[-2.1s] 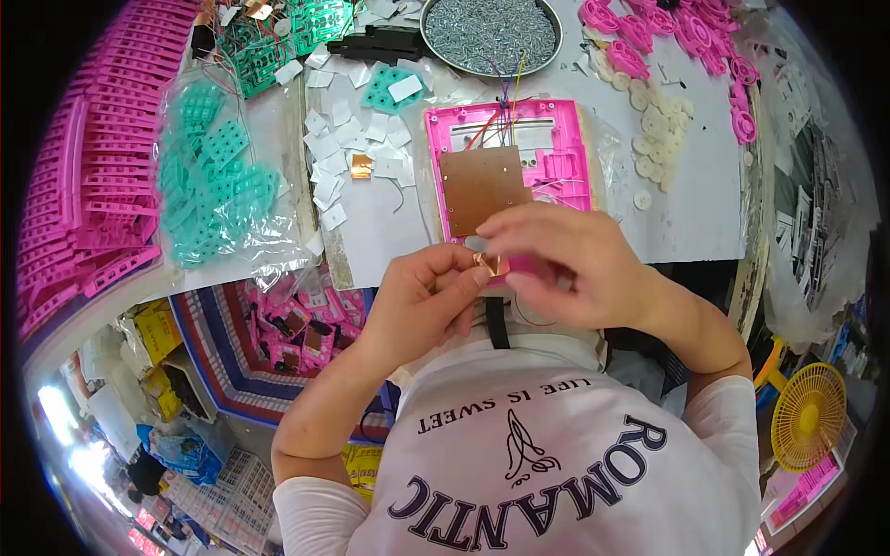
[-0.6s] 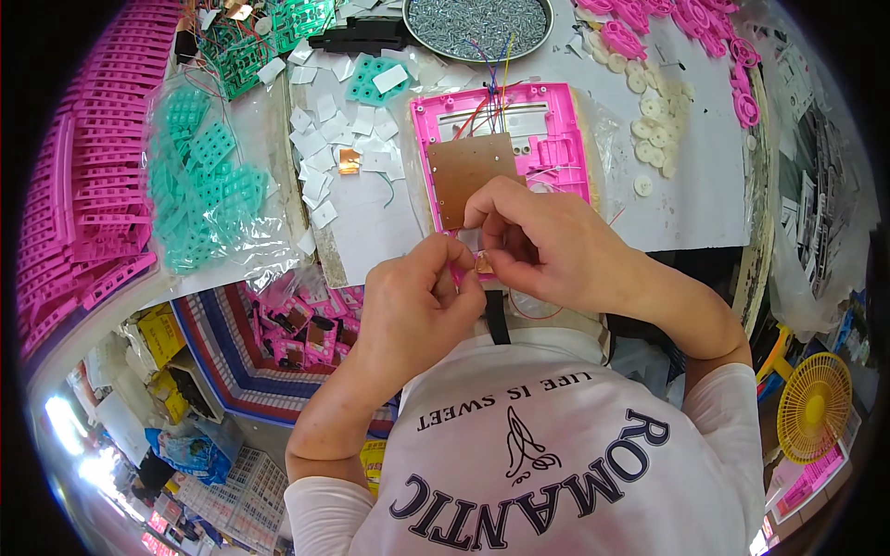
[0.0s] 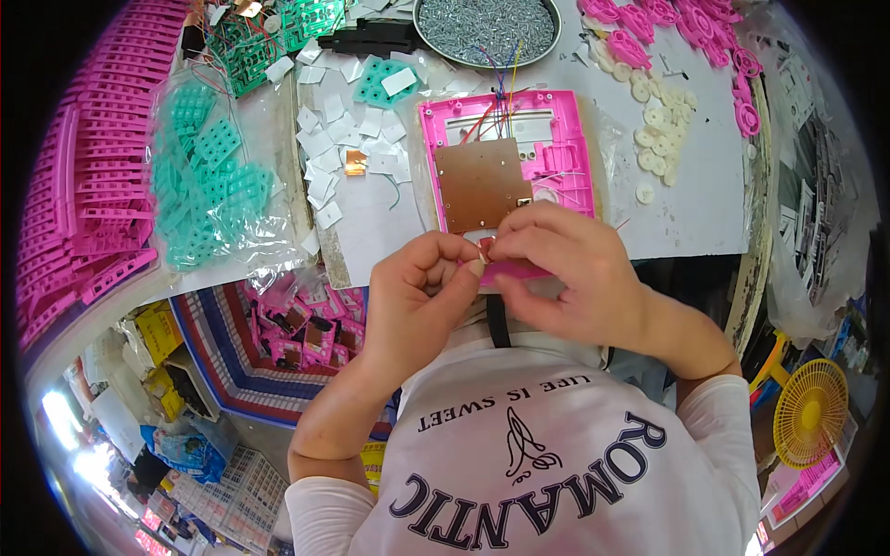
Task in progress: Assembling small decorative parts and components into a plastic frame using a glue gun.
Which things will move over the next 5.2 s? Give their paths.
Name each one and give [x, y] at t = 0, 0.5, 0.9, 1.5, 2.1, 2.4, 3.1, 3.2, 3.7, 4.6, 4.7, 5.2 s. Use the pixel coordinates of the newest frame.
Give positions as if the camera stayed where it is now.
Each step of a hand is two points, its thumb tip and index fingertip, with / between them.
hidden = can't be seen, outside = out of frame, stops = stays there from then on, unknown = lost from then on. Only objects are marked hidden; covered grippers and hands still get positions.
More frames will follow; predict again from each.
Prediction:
small copper foil tab on wires: [484, 254] [487, 252] [477, 258] [471, 255] [465, 252] [466, 251] [467, 251] [469, 249] [472, 255] hidden hidden hidden
left hand: [479, 269]/[479, 264] [474, 247]/[479, 246] [476, 240]/[485, 224] [466, 245]/[474, 234] [396, 217]/[384, 213] [463, 245]/[463, 229] [466, 305]/[457, 303] [455, 304]/[450, 302] [446, 292]/[466, 274] [507, 268]/[525, 260] [522, 270]/[539, 257] [535, 274]/[546, 254]
right hand: [503, 266]/[500, 248] [506, 274]/[507, 259] [509, 277]/[496, 258] [506, 272]/[495, 253] [514, 283]/[492, 254] [513, 281]/[487, 248] [519, 296]/[486, 241] [516, 305]/[483, 243] [528, 307]/[494, 250] [589, 278]/[587, 210] [605, 262]/[593, 201] [578, 282]/[581, 257]

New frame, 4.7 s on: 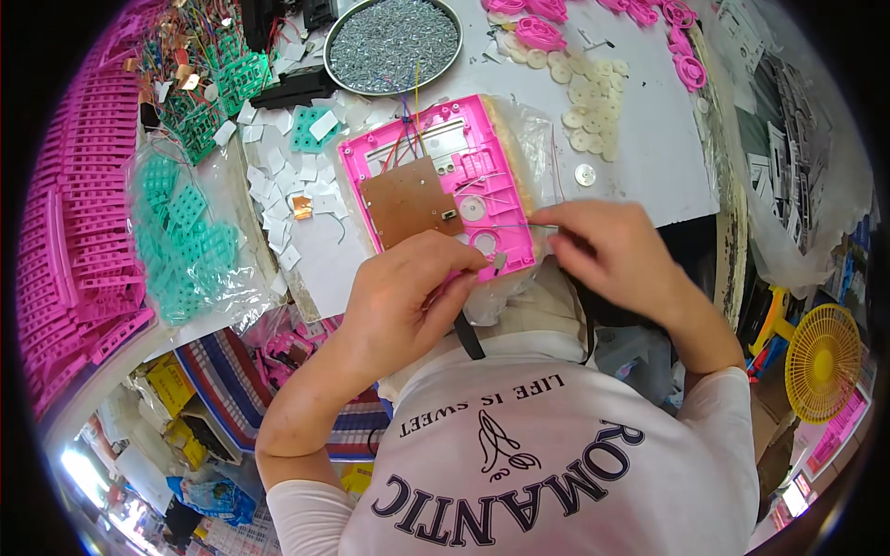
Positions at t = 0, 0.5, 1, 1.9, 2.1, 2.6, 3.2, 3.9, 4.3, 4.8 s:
left hand: [463, 278]/[475, 263] [481, 279]/[485, 258] [468, 298]/[473, 281] [491, 308]/[510, 267] [487, 311]/[507, 266] [473, 285]/[480, 252] [404, 131]/[400, 112] [364, 198]/[364, 189] [337, 119]/[321, 108] [421, 127]/[408, 116]
right hand: [556, 254]/[532, 195] [524, 279]/[514, 255] [534, 290]/[533, 277] [547, 299]/[525, 266] [552, 297]/[531, 265] [423, 159]/[433, 150] [436, 213]/[426, 184] [444, 124]/[433, 102] [441, 120]/[437, 108] [470, 163]/[470, 154]

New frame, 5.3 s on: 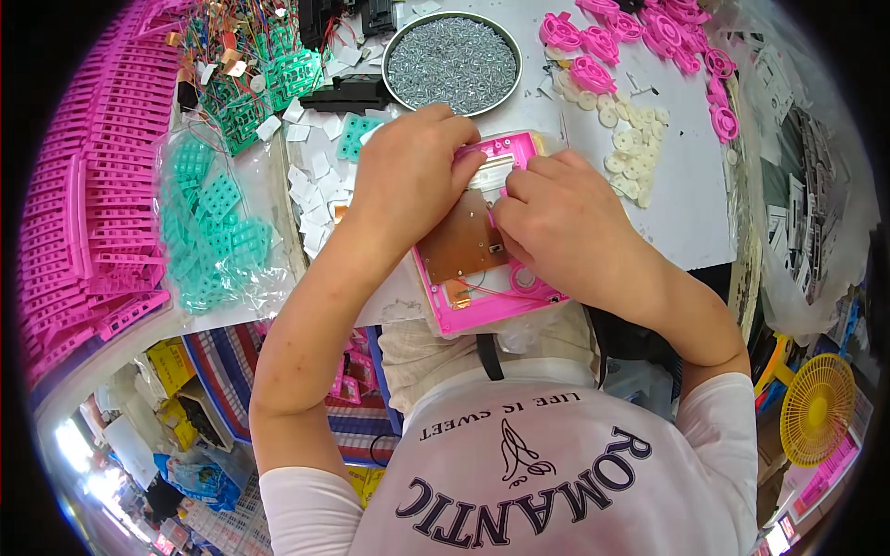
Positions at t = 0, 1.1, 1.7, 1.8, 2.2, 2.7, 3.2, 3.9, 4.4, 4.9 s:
left hand: [475, 158]/[466, 143] [456, 151]/[444, 142] [461, 187]/[473, 169] [463, 190]/[472, 179] [478, 201]/[482, 191] [492, 207]/[489, 196] [483, 184]/[477, 179] [487, 192]/[479, 188] [488, 179]/[490, 164] [364, 108]/[356, 111]
right hand: [518, 228]/[513, 224] [505, 236]/[511, 227] [513, 243]/[516, 228] [513, 243]/[518, 229] [513, 243]/[521, 234] [514, 244]/[521, 234] [520, 215]/[513, 199] [527, 244]/[509, 208] [528, 259]/[508, 211] [540, 247]/[522, 217]

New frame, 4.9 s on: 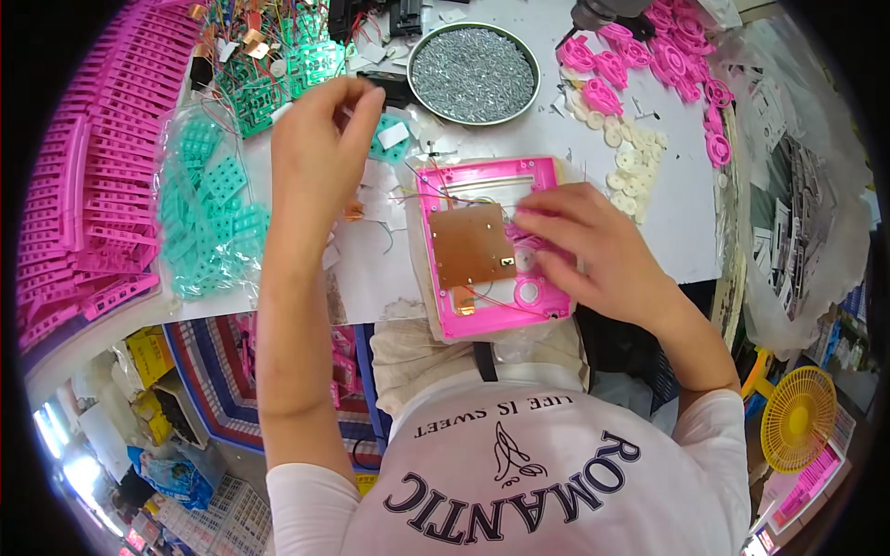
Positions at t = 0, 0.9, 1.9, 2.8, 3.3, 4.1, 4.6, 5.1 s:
long black plastic housing: [388, 88] [388, 88] [388, 88] [492, 255] [488, 248] [481, 240] [474, 251] [481, 243]
left hand: [384, 105]/[374, 107] [466, 203]/[467, 194] [452, 224]/[451, 215] [440, 217]/[438, 206] [451, 237]/[457, 225] [436, 239]/[445, 229] [437, 270]/[452, 236] [458, 233]/[449, 229]
right hand: [545, 253]/[530, 223] [517, 228]/[490, 190] [488, 171]/[437, 147] [525, 280]/[505, 215] [503, 272]/[486, 194] [510, 265]/[499, 217] [501, 270]/[485, 237] [507, 279]/[481, 237]

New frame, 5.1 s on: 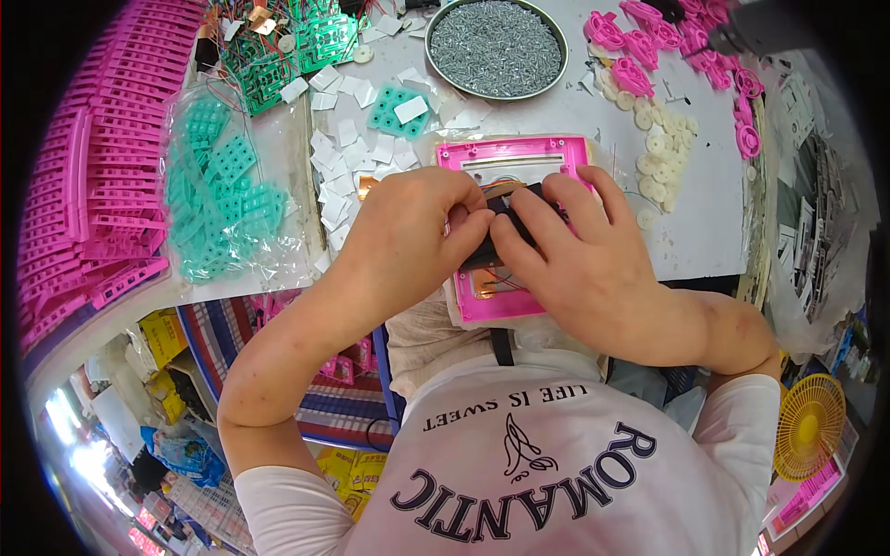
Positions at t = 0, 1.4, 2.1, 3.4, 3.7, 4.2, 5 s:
long black plastic housing: [503, 225] [521, 217] [530, 212] [505, 234] [510, 235] [515, 179] [508, 161]
gray electric screwdriver: [768, 25] [744, 15] [815, 303] [725, 282] [734, 223] hidden hidden
left hand: [479, 214]/[470, 209] [508, 62]/[488, 50] [524, 257]/[531, 240] [509, 257]/[498, 214] [513, 255]/[500, 217] [501, 240]/[451, 170] [500, 232]/[495, 169]

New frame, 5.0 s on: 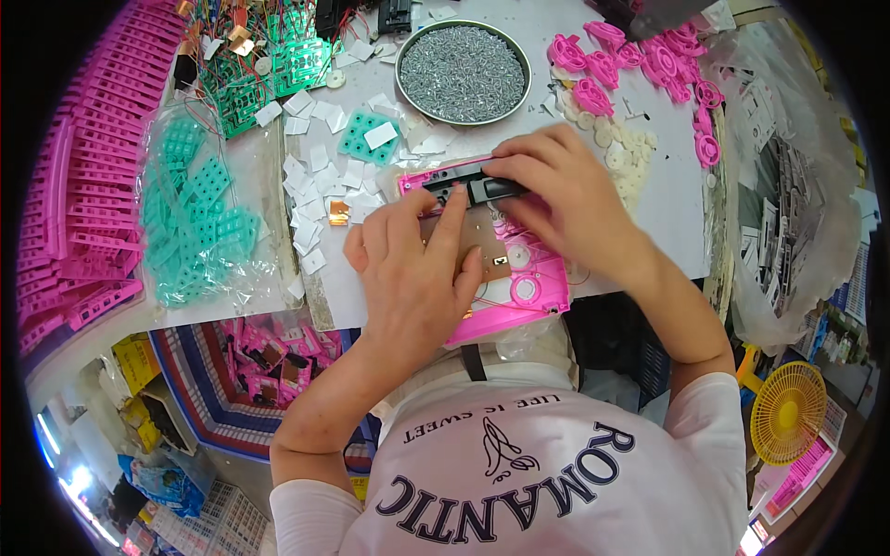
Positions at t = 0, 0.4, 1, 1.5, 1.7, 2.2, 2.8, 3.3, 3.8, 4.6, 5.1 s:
pink plastic frame with brown circuit board: [487, 253] [487, 253] [487, 253] [487, 253] [487, 253] [487, 253] [464, 264] [265, 415] hidden hidden hidden
long black plastic housing: [473, 185] [480, 182] [480, 182] [480, 182] [480, 182] [492, 180] [408, 235] hidden hidden hidden hidden
gray electric screwdriver: [670, 14] [729, 113] [721, 67] [781, 238] [776, 245] [691, 105] [628, 7] hidden hidden [686, 17] [686, 17]
small pink oval plastic piece: hidden hidden hidden [608, 67] [608, 67] [608, 67] [608, 67] [611, 85] [508, 242] [517, 251] [509, 255]
empty pink plastic frame: [60, 183] [60, 183] [60, 183] [60, 183] [60, 183] [60, 183] [60, 183] [60, 183] [60, 183] [56, 196] [560, 191]
left hand: [467, 253]/[461, 192] [462, 80]/[450, 75] [489, 100]/[478, 110] [507, 252]/[512, 240] [512, 258]/[514, 242] [485, 207]/[489, 187] [399, 265]/[400, 179] [257, 409]/[242, 393] [503, 327]/[514, 276] unknown
right hand: [510, 207]/[499, 169] [701, 222]/[653, 90] [649, 42]/outside [746, 272]/[737, 153] [711, 283]/[711, 159] [541, 100]/[560, 77] outside [619, 80]/[624, 81] [524, 241]/[527, 228] [531, 239]/[531, 224] [572, 280]/[538, 206]

